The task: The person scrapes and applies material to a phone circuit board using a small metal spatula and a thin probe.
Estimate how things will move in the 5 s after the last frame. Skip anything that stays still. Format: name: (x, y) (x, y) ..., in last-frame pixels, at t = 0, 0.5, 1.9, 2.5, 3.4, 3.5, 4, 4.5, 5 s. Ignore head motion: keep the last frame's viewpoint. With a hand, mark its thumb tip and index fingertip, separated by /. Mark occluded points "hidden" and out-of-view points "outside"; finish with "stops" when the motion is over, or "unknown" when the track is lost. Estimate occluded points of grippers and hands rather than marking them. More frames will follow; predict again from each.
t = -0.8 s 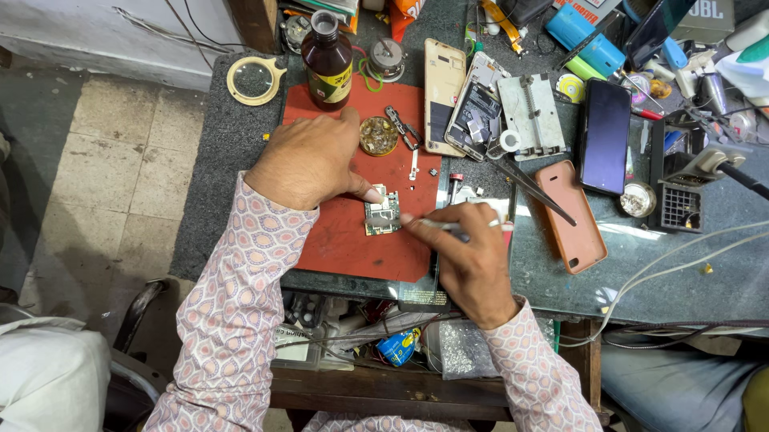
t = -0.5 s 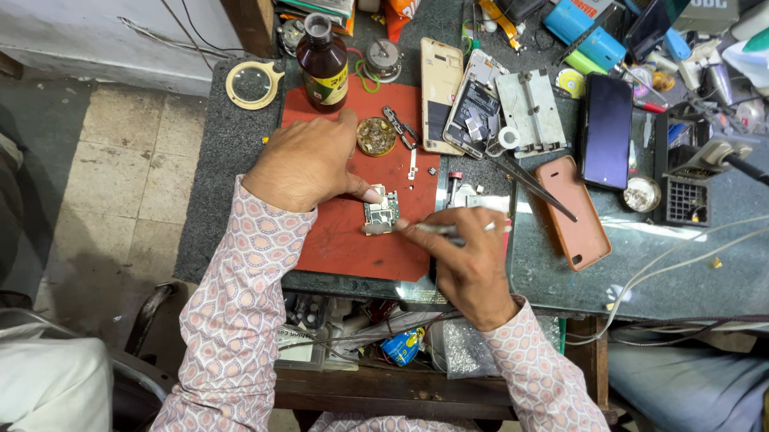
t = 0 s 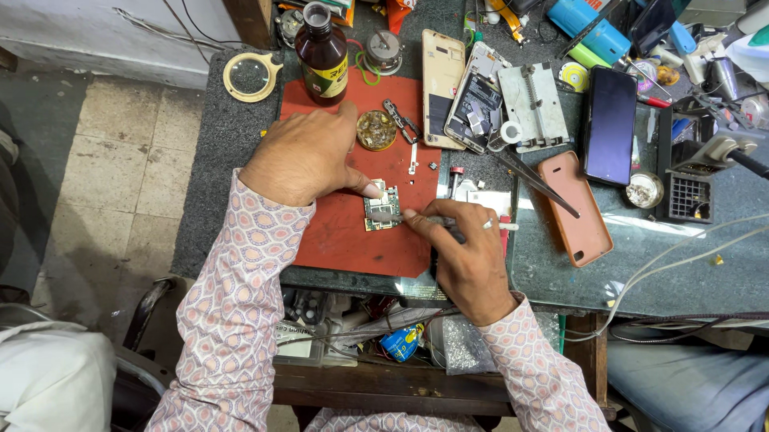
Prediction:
thin metal spatula tool with grey head: (441, 222) (458, 211) (435, 226) (442, 224) (446, 225) (458, 215) (434, 229) (453, 218) (447, 221)
right hand: (434, 236)/(409, 214) (456, 224)/(427, 199) (436, 238)/(403, 226) (441, 237)/(408, 220) (443, 236)/(410, 215) (459, 224)/(431, 203) (436, 243)/(402, 225) (442, 224)/(418, 210) (443, 230)/(413, 212)

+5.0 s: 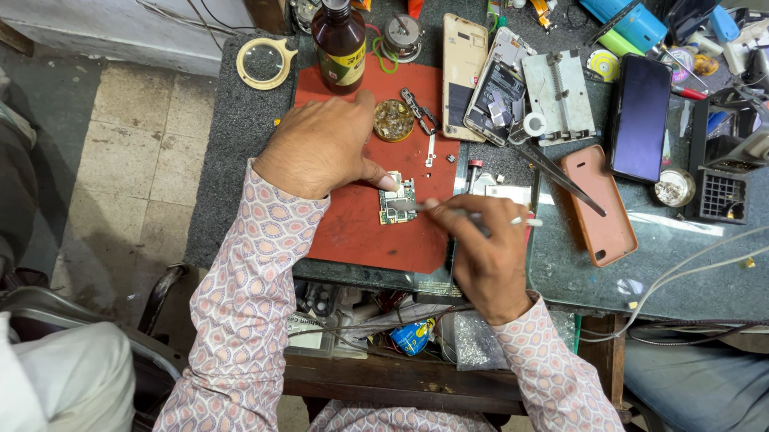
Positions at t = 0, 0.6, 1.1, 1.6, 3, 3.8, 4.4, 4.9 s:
thin metal spatula tool with grey head: (464, 214) (448, 220) (453, 218) (455, 219) (450, 218) (451, 216) (458, 208) (456, 212)
left hand: (385, 192)/(356, 122) (386, 192)/(356, 123) (389, 194)/(357, 125) (385, 188)/(355, 128) outside/(552, 417) (421, 166)/(405, 137) (391, 187)/(350, 132) (388, 188)/(351, 129)
right hand: (459, 222)/(429, 203) (444, 233)/(412, 210) (450, 233)/(415, 208) (454, 235)/(417, 215) (451, 235)/(415, 209) (449, 232)/(414, 205) (460, 228)/(422, 199) (449, 228)/(412, 203)

